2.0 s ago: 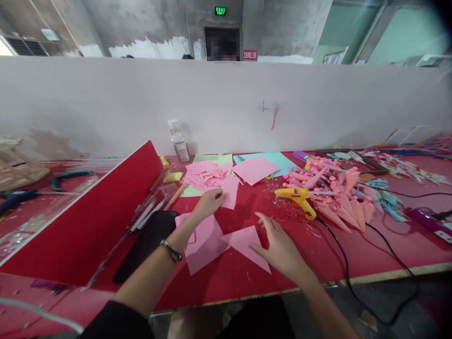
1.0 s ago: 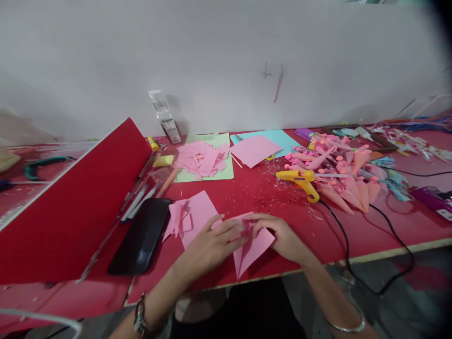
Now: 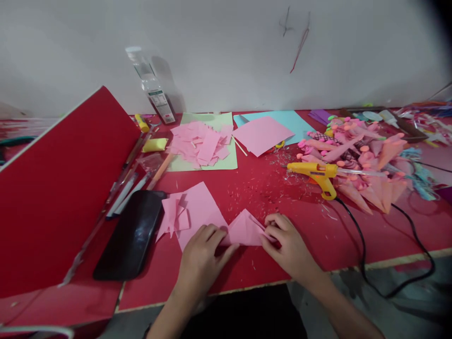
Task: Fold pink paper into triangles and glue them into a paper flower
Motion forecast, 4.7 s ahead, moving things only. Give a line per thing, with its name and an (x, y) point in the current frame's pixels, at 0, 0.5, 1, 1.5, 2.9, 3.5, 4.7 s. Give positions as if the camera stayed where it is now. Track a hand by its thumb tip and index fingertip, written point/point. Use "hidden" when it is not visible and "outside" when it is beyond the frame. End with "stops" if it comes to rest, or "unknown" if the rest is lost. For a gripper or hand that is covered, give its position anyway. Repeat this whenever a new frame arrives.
pink folded paper triangle: (245, 231) (245, 229) (245, 228) (245, 229) (247, 231) (246, 236) (225, 216)
left hand: (234, 244)/(228, 235) (232, 237)/(228, 235) (228, 234)/(223, 238) (213, 237)/(232, 229) (217, 238)/(235, 230) (229, 248)/(233, 229) (220, 223)/(221, 201)
right hand: (266, 235)/(270, 245) (264, 231)/(270, 242) (264, 230)/(269, 239) (264, 229)/(268, 233) (293, 263)/(280, 243) (269, 249)/(264, 233) (249, 220)/(248, 216)

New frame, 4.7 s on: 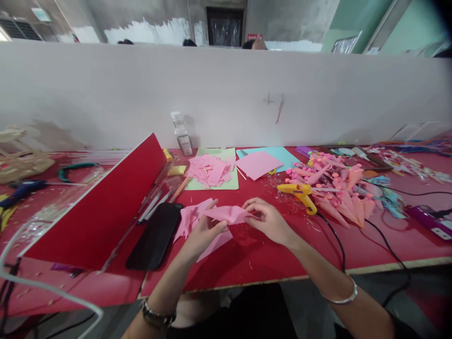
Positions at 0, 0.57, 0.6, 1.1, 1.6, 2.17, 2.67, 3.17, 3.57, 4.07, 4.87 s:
pink folded paper triangle: (230, 215) (235, 183) (235, 184) (238, 188) (239, 193) (237, 202) (233, 198) stops
left hand: (226, 220)/(226, 208) (229, 188)/(229, 194) (230, 188)/(229, 193) (236, 196)/(238, 200) (235, 200)/(234, 204) (241, 210)/(242, 206) (238, 203)/(240, 205) (235, 200)/(235, 206) (236, 203)/(228, 212) (235, 200)/(232, 206) (232, 198)/(229, 204)
right hand: (246, 218)/(245, 217) (237, 198)/(238, 186) (236, 198)/(236, 189) (240, 196)/(240, 201) (238, 201)/(238, 204) (234, 210)/(232, 206) (241, 199)/(239, 198) (241, 198)/(243, 192) (241, 197)/(239, 203) (243, 195)/(241, 211) (237, 204)/(235, 208)

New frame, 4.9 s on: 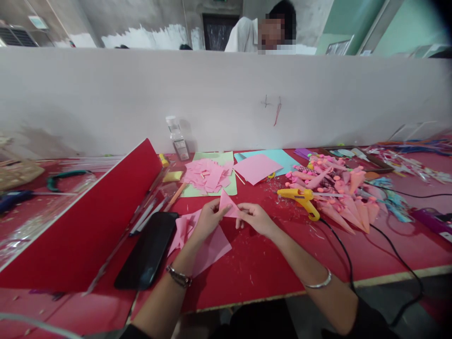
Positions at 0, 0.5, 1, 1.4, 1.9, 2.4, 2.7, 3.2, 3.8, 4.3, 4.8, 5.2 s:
pink folded paper triangle: (229, 206) (235, 210) (239, 207) (239, 211) (236, 211) (235, 212) (235, 212) (233, 209) (231, 214) (232, 208) (233, 207) (236, 205)
left hand: (231, 206)/(227, 212) (235, 212)/(234, 216) (232, 208)/(228, 216) (231, 207)/(226, 217) (226, 202)/(222, 213) (231, 205)/(225, 215) (232, 206)/(226, 215) (232, 207)/(228, 214) (231, 205)/(235, 213) (236, 209)/(234, 213) (235, 208)/(234, 209) (234, 209)/(236, 208)
right hand: (236, 212)/(234, 217) (237, 212)/(242, 216) (240, 208)/(246, 216) (238, 209)/(244, 220) (237, 210)/(244, 225) (236, 210)/(241, 225) (235, 211)/(240, 227) (238, 209)/(239, 201) (229, 227)/(234, 214) (231, 228)/(230, 211) (239, 217)/(234, 209) (239, 211)/(241, 201)

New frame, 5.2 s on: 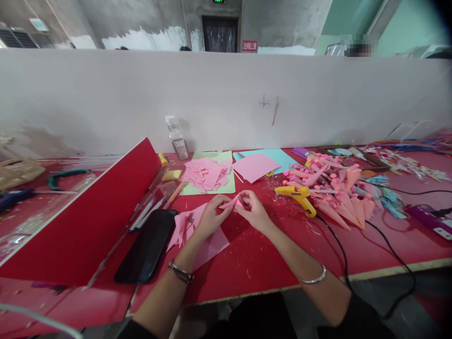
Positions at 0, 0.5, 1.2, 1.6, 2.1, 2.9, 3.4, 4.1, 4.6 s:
left hand: (231, 206)/(233, 205) (234, 207)/(231, 196) (230, 204)/(222, 188) (229, 202)/(225, 186) (228, 201)/(221, 185) (231, 205)/(224, 212) (231, 204)/(224, 213) (235, 208)/(231, 214) (233, 205)/(231, 213)
right hand: (237, 207)/(239, 198) (235, 209)/(235, 204) (239, 202)/(236, 201) (239, 202)/(235, 202) (236, 204)/(235, 198) (235, 206)/(236, 214) (233, 208)/(238, 215) stops

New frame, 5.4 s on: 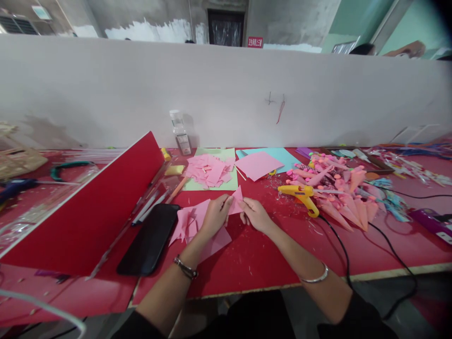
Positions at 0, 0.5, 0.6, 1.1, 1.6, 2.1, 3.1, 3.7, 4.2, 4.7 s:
left hand: (234, 199)/(229, 210) (233, 198)/(230, 213) (235, 199)/(231, 213) (239, 203)/(232, 219) (237, 201)/(224, 217) (238, 201)/(232, 219) (230, 196)/(225, 182) (229, 196)/(231, 188) (219, 191)/(228, 194) (228, 194)/(236, 202)
right hand: (239, 201)/(242, 211) (245, 196)/(244, 204) (243, 197)/(241, 201) (235, 211)/(238, 222) (234, 215)/(234, 223) (234, 212)/(234, 221) (246, 200)/(241, 196) (240, 205)/(237, 197) (236, 222)/(231, 199) (243, 201)/(238, 209)

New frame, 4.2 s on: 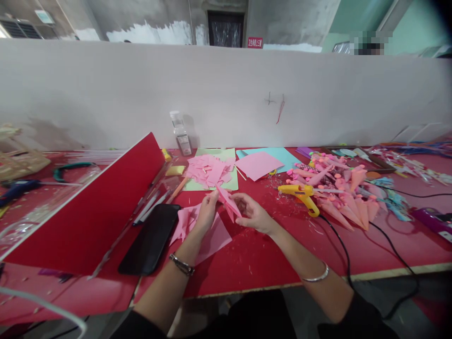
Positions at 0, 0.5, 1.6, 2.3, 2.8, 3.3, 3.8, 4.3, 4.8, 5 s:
pink folded paper triangle: (229, 203) (232, 206) (236, 206) (233, 201) (233, 201) (233, 200) (234, 201) (232, 198) (236, 205) (242, 207)
left hand: (218, 191)/(228, 194) (227, 194)/(235, 202) (238, 204)/(231, 214) (229, 201)/(232, 215) (239, 205)/(236, 213) (239, 207)/(236, 214) (239, 207)/(234, 215) (237, 201)/(232, 211) (235, 200)/(231, 211) (239, 204)/(234, 216)
right hand: (235, 222)/(231, 198) (243, 201)/(237, 209) (243, 200)/(239, 199) (242, 201)/(240, 206) (239, 203)/(237, 197) (239, 202)/(235, 202) (240, 199)/(237, 204) (239, 199)/(237, 205) (242, 198)/(243, 206) (246, 195)/(249, 203)

